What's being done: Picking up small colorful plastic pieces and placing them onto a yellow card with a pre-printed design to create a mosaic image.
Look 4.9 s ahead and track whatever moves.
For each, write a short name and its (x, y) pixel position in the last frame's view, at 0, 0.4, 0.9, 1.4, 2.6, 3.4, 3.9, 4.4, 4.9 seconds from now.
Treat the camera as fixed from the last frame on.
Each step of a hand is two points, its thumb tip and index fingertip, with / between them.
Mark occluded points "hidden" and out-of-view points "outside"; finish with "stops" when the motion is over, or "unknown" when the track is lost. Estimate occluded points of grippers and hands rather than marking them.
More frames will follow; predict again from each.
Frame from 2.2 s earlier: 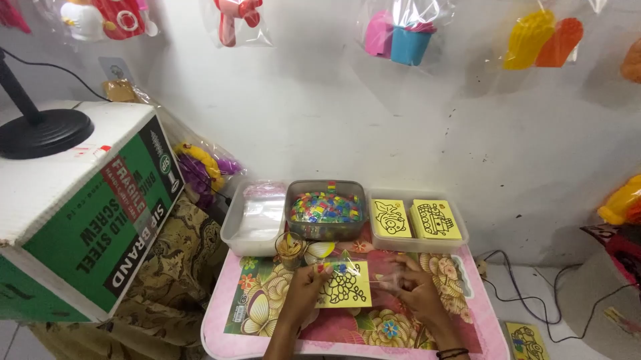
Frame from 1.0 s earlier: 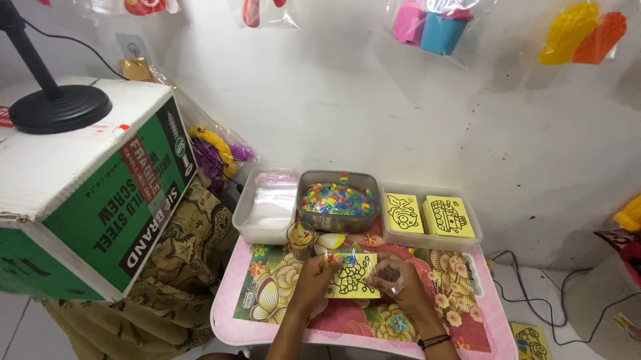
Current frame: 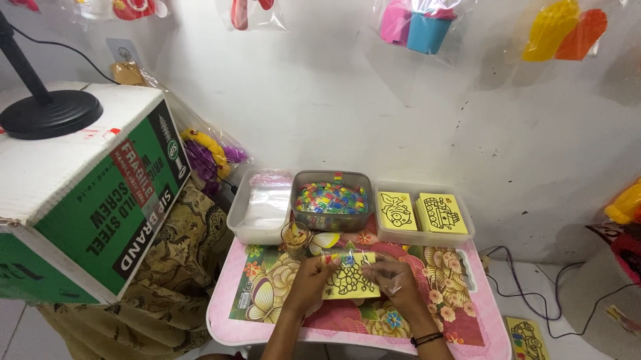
yellow grape-design card with colored pieces in a clear sleeve: (351, 275) (344, 257) (361, 262) (353, 269) (351, 268) (349, 263) (350, 264) (351, 273) (355, 277)
left hand: (340, 259)/(321, 276) (330, 250)/(339, 257) (342, 262)/(347, 261) (351, 270)/(352, 265) (349, 269)/(348, 272) (347, 266)/(349, 264) (348, 267)/(347, 272) (351, 274)/(350, 272) (338, 258)/(339, 261)
right hand: (363, 272)/(362, 266) (369, 266)/(395, 231) (375, 267)/(403, 227) (370, 268)/(384, 231) (366, 269)/(381, 233) (367, 270)/(382, 232) (363, 271)/(378, 233) (370, 267)/(383, 232) (373, 264)/(379, 237)

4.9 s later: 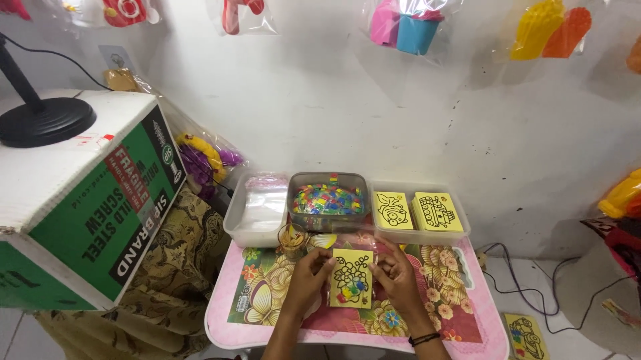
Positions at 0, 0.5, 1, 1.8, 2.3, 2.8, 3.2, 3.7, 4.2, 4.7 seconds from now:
yellow grape-design card with colored pieces in a clear sleeve: (352, 278) (355, 282) (355, 286) (356, 284) (359, 279) (356, 280) (355, 280) (357, 278) (361, 278) (365, 277)
left hand: (334, 259)/(335, 262) (336, 262)/(332, 240) (333, 257)/(337, 257) (331, 255)/(336, 258) (333, 255)/(336, 250) (337, 260)/(338, 265) (335, 259)/(339, 268) (335, 259)/(340, 263) (342, 269)/(340, 261) (330, 264)/(337, 255)
right hand: (370, 265)/(375, 237) (371, 267)/(368, 246) (371, 261)/(367, 265) (370, 260)/(368, 266) (376, 257)/(374, 259) (375, 258)/(370, 262) (373, 259)/(373, 269) (374, 258)/(373, 268) (376, 257)/(374, 259) (378, 255)/(377, 258)

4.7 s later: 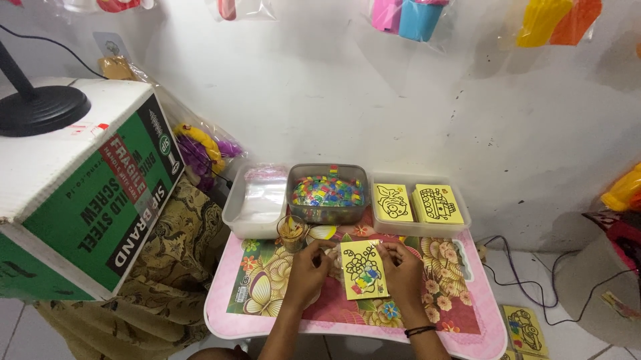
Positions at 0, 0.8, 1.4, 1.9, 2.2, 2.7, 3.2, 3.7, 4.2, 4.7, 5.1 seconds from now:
yellow grape-design card with colored pieces in a clear sleeve: (365, 269) (359, 273) (356, 277) (359, 275) (359, 275) (353, 275) (374, 280) (515, 328) outside outside outside
left hand: (330, 256)/(337, 247) (348, 264)/(348, 261) (343, 262)/(345, 255) (341, 255)/(337, 238) (340, 256)/(340, 242) (335, 255)/(335, 238) (328, 254)/(333, 243) (330, 257)/(337, 251) (332, 254)/(334, 251) stops
right hand: (379, 247)/(378, 250) (370, 259)/(369, 254) (375, 257)/(377, 259) (374, 252)/(379, 246) (374, 251)/(381, 246) (369, 261)/(372, 248) (391, 260)/(394, 256) (534, 316)/(531, 308) outside outside outside

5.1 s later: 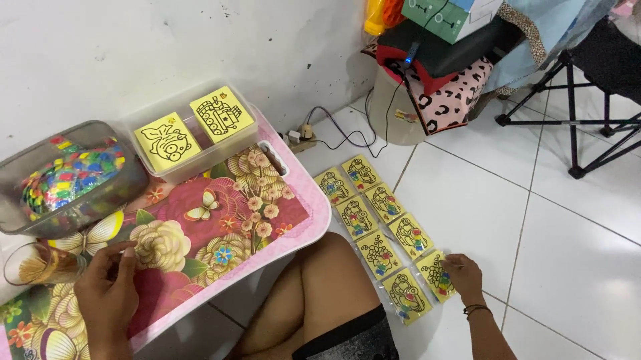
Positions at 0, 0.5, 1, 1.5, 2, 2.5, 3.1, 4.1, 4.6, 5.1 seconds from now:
empty clear plastic sleeve: hidden hidden hidden hidden hidden hidden hidden outside outside (117, 194)
left hand: (128, 252)/(133, 246) (130, 251)/(136, 245) (132, 251)/(136, 245) (135, 253)/(142, 246) (108, 256)/(112, 245) (110, 254)/(121, 249) (26, 276)/(22, 261) (7, 263)/(2, 274) outside (71, 235)/(108, 213)
right hand: (441, 261)/(445, 259) (426, 266)/(440, 252) (431, 264)/(446, 250) (412, 190)/(430, 171) (181, 193)/(164, 170) (155, 221)/(171, 226) (164, 209)/(188, 212) (170, 203)/(192, 205) (165, 206)/(189, 210) (188, 175)/(165, 203)

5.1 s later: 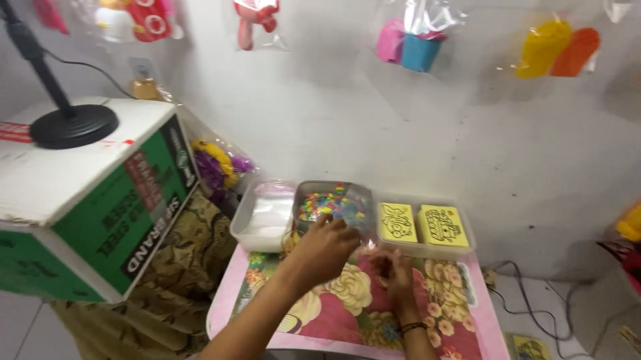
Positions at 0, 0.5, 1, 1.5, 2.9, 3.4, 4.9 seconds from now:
empty clear plastic sleeve: (361, 235) (360, 258) (360, 262) (368, 260) (354, 264) (359, 266) (364, 262)
left hand: (339, 244)/(360, 245) (341, 289)/(349, 278) (343, 264)/(333, 242) (364, 262)/(362, 266) (336, 256)/(332, 273) (333, 256)/(330, 273) (339, 262)/(341, 265)
right hand: (400, 251)/(369, 257) (380, 252)/(378, 254) (387, 252)/(388, 249) (385, 254)/(385, 251) (377, 251)/(379, 257) (390, 249)/(385, 252) (390, 255)/(377, 269)

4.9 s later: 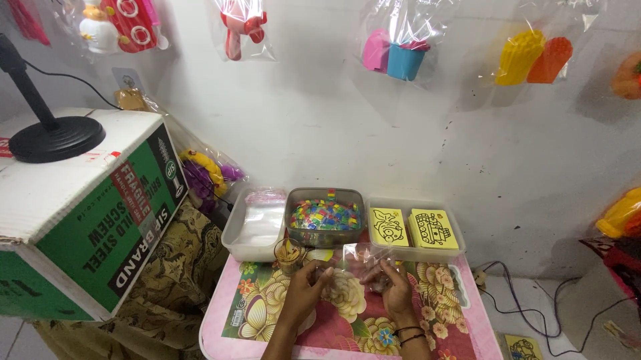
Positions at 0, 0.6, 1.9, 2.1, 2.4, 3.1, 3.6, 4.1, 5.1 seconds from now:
left hand: (332, 269)/(335, 272) (328, 265)/(320, 285) (331, 268)/(327, 283) (329, 267)/(330, 281) (322, 263)/(322, 281) (321, 262)/(318, 281) (324, 265)/(320, 281) (321, 262)/(327, 276) (320, 259)/(326, 273)
right hand: (382, 260)/(370, 275) (382, 267)/(365, 255) (375, 280)/(370, 286) (372, 282)/(371, 285) (384, 272)/(368, 267) (384, 264)/(369, 269) (378, 260)/(375, 277) (404, 256)/(382, 255) (419, 235)/(430, 237)

